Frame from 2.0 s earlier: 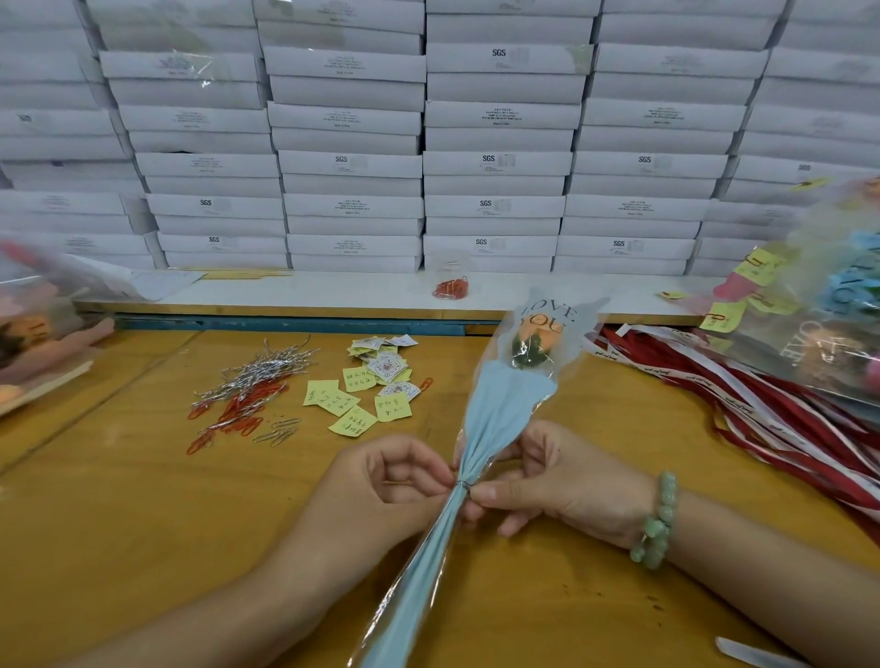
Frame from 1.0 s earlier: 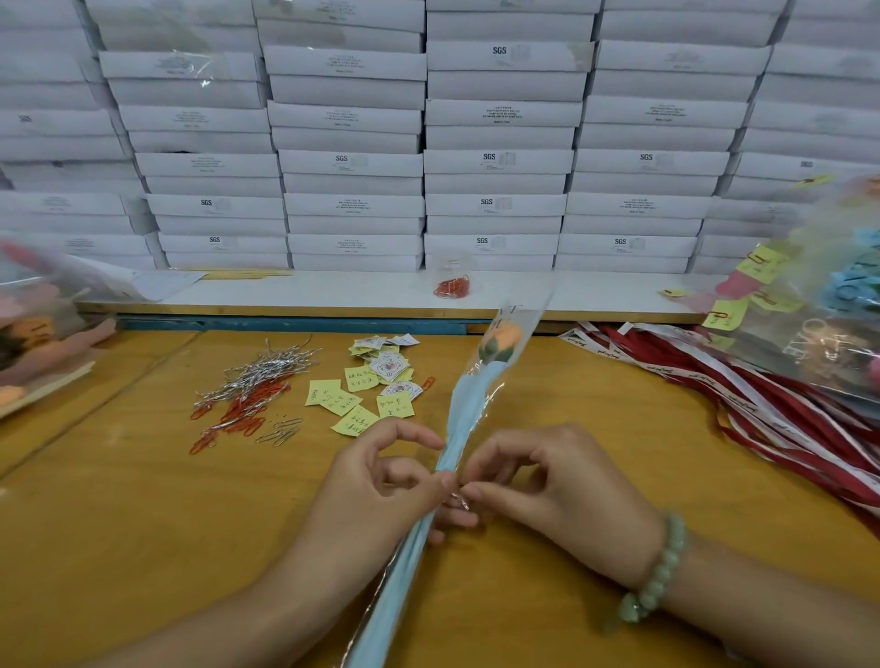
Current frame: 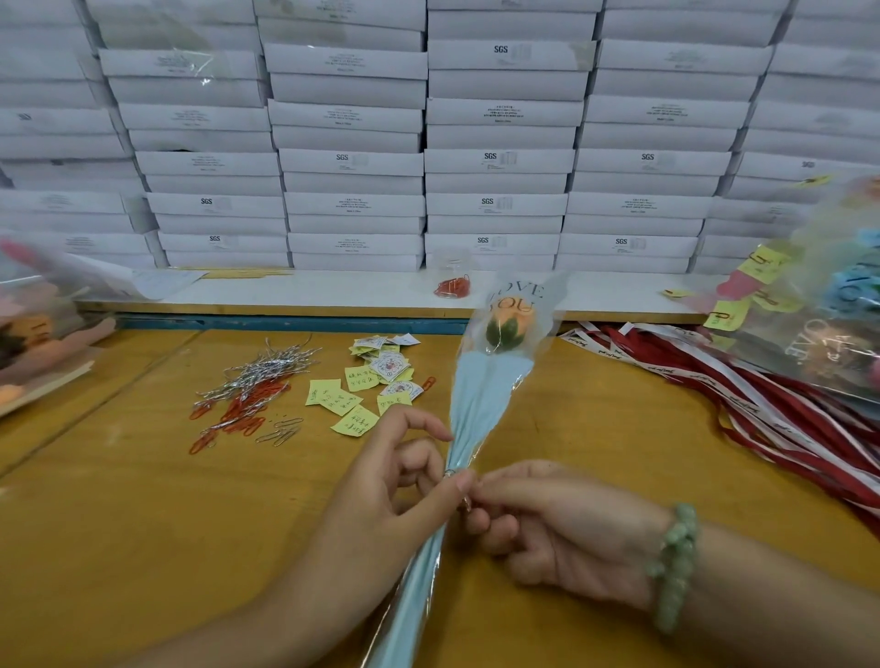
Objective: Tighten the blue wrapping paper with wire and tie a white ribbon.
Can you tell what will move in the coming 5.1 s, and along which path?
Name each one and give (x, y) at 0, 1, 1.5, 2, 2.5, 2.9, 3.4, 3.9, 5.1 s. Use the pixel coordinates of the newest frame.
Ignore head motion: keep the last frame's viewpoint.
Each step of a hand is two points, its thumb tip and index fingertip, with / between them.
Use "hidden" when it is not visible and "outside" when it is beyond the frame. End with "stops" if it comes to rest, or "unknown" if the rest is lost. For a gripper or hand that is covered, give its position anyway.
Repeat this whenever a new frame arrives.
rose in blue wrapping and clear sleeve: (461, 449) (464, 462) (466, 463) (468, 464) (469, 464) (469, 463) (465, 457) (472, 474) (473, 497)
silver wire twist tie: (466, 501) (461, 498) (465, 503) (466, 505) (468, 508) (469, 510) (472, 506) (475, 506) (479, 546)
white printed ribbon: hidden hidden hidden hidden hidden (679, 295) (514, 517) (490, 513) (488, 528)
left hand: (471, 477)/(454, 439) (477, 495)/(461, 447) (476, 492)/(465, 449) (479, 493)/(469, 454) (478, 495)/(469, 457) (477, 490)/(469, 455) (476, 483)/(461, 460) (457, 512)/(471, 483) (403, 386)/(464, 382)
right hand: (451, 495)/(454, 507) (549, 367)/(561, 423) (721, 368)/(712, 353) (697, 358)/(707, 361) (685, 352)/(696, 363) (690, 285)/(678, 305) (512, 507)/(522, 536) (474, 505)/(472, 527) (583, 495)/(596, 564)

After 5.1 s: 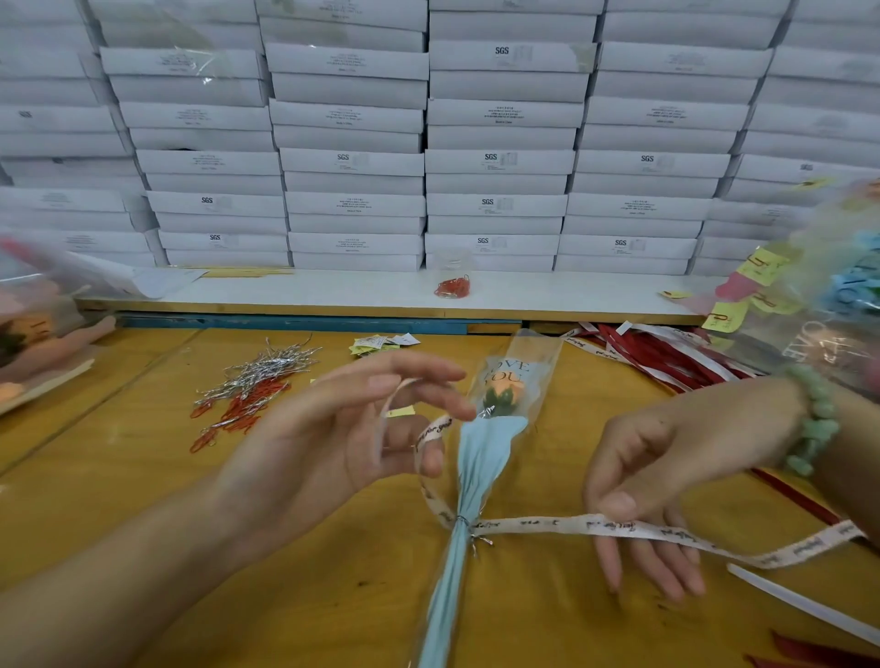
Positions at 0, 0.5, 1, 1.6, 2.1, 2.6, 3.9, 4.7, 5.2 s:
white printed ribbon: (488, 526) (468, 525) (456, 522) (477, 463) (514, 477) (477, 473) (501, 487) (490, 500) (474, 478)
left hand: (405, 386)/(465, 382) (436, 460)/(471, 335) (421, 466)/(487, 330) (479, 509)/(485, 393) (463, 492)/(491, 471) (490, 508)/(499, 465) (469, 493)/(486, 439) (462, 474)/(459, 447) (458, 479)/(453, 447)
right hand: (582, 494)/(594, 563) (545, 381)/(541, 450) (485, 508)/(421, 447) (528, 366)/(472, 352) (549, 347)/(544, 329) (496, 390)/(446, 348) (511, 422)/(489, 433) (509, 455)/(505, 455) (458, 501)/(467, 450)

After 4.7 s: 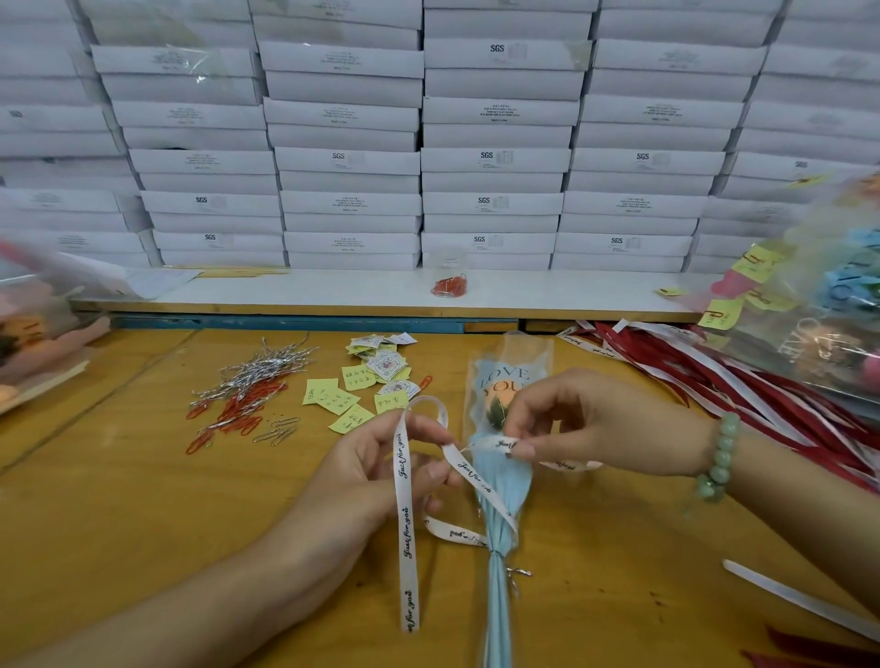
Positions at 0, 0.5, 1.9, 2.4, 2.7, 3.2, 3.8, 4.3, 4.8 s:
white printed ribbon: (488, 499) (472, 477) (504, 477) (494, 502) (485, 524) (478, 534) (480, 536) stops
left hand: (460, 474)/(457, 446) (456, 478)/(450, 446) (467, 487)/(459, 453) (445, 488)/(429, 474) (423, 501)/(397, 484) (417, 494)/(406, 472) (463, 548)/(466, 528) (453, 540)/(437, 543) (433, 509)/(441, 532)
right hand: (506, 454)/(502, 454) (456, 500)/(465, 449) (535, 471)/(551, 502) (546, 497)/(591, 527) (574, 539)/(622, 549) (596, 539)/(640, 542) (571, 498)/(603, 534) (510, 548)/(523, 545) (510, 547)/(524, 546)

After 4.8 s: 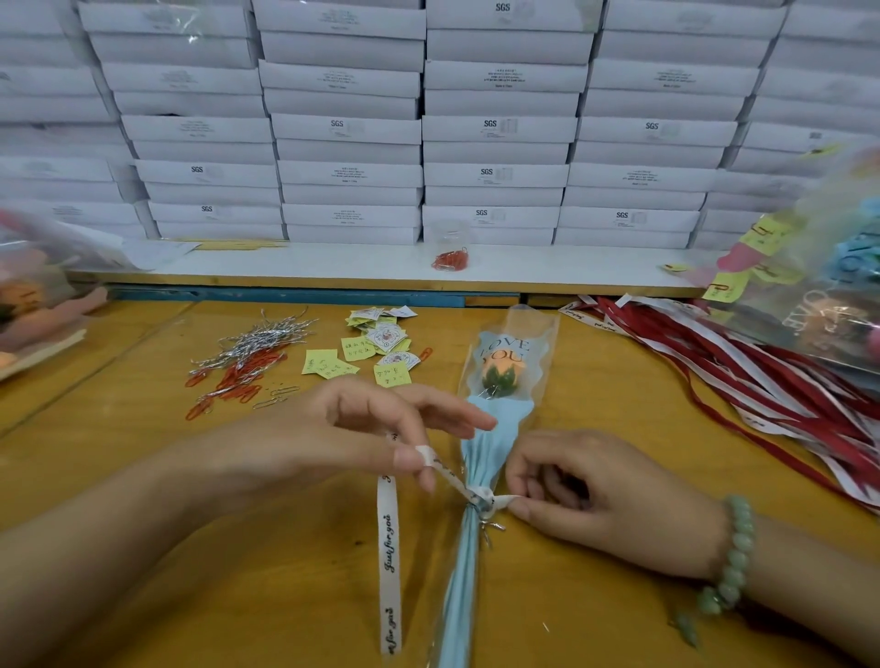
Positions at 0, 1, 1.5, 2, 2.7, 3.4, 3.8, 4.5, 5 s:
rose in blue wrapping and clear sleeve: (483, 470) (483, 470) (483, 470) (483, 470) (483, 470) (501, 481) (507, 483) (518, 479) (516, 464)
white printed ribbon: (481, 500) (477, 493) (483, 508) (482, 515) (487, 489) (482, 487) (500, 487) (513, 486) (517, 492)
left hand: (431, 467)/(438, 489) (477, 481)/(502, 470) (477, 490)/(487, 510) (501, 483)/(485, 508) (486, 470)/(497, 494) (491, 483)/(488, 468) (500, 495)/(501, 486) (498, 516)/(506, 516) (491, 518)/(499, 518)
right hand: (507, 510)/(521, 509) (508, 506)/(529, 483) (529, 427)/(499, 437) (523, 442)/(481, 440) (498, 481)/(504, 477) (486, 511)/(504, 486) (489, 500)/(497, 453) (500, 502)/(505, 480) (517, 478)/(520, 454)

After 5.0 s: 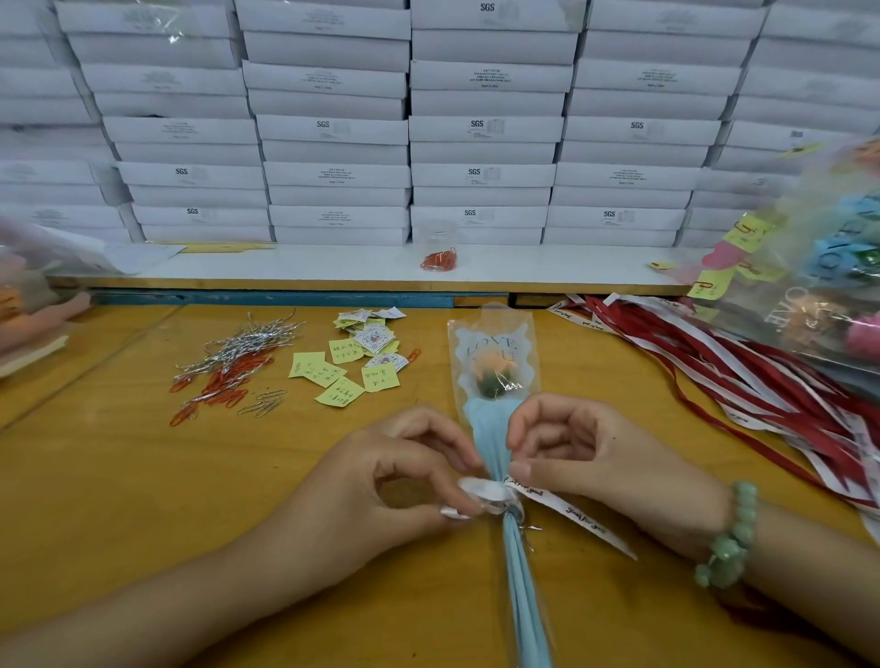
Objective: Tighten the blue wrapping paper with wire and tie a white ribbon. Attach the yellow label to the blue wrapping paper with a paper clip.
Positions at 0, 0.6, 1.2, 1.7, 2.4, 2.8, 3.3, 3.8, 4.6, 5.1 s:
rose in blue wrapping and clear sleeve: (499, 466) (509, 468) (512, 468) (507, 487) (473, 583) stops
yellow handwritten label: (338, 393) (338, 393) (338, 393) (338, 393) (342, 394) (351, 394) (393, 373) (434, 354) (449, 394) (450, 396)
left hand: (476, 519)/(484, 519) (466, 531)/(469, 530) (450, 452)/(452, 485) (439, 453)/(458, 473) (358, 405)/(353, 392) (341, 398)/(356, 394) (366, 393)/(394, 375) (371, 432)/(423, 383) (227, 350)/(238, 353) (246, 404)/(248, 393)
right hand: (503, 479)/(505, 455) (550, 473)/(547, 459) (548, 387)/(537, 382) (548, 403)/(505, 424) (543, 547)/(477, 578) (542, 457)/(502, 510) (528, 325)/(520, 358) (441, 348)/(441, 367) (442, 376)/(443, 368) (442, 378)/(442, 374)

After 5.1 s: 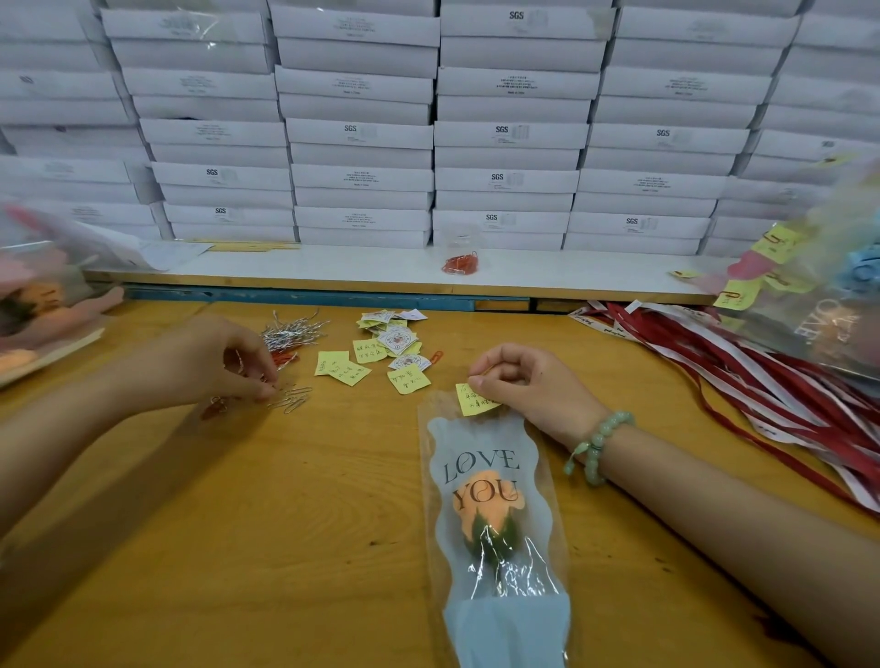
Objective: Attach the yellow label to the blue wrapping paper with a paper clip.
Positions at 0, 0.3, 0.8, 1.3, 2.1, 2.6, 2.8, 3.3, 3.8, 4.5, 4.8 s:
yellow handwritten label: (476, 398) (475, 399) (475, 401) (474, 402) (474, 403) (475, 403) (474, 402) (475, 402) (464, 409) stops
red paper clip: hidden hidden hidden hidden (263, 338) (371, 368) (407, 383) (441, 385) (457, 387) (462, 377) (475, 362)
left hand: (275, 400)/(277, 389) (273, 399)/(282, 389) (257, 381)/(273, 380) (272, 382)/(279, 382) (253, 332)/(274, 335) (368, 365)/(377, 355) (397, 381)/(408, 366) (437, 386)/(447, 372) (453, 389)/(456, 379) (459, 398)/(463, 379) (453, 395)/(467, 382)
right hand: (466, 380)/(467, 377) (466, 382)/(467, 379) (465, 384)/(466, 382) (465, 385)/(467, 381) (465, 386)/(466, 385) (464, 387)/(467, 386) (462, 386)/(466, 385) (461, 386)/(471, 382) (463, 373)/(452, 386) (461, 382)/(462, 384) (478, 365)/(469, 352)

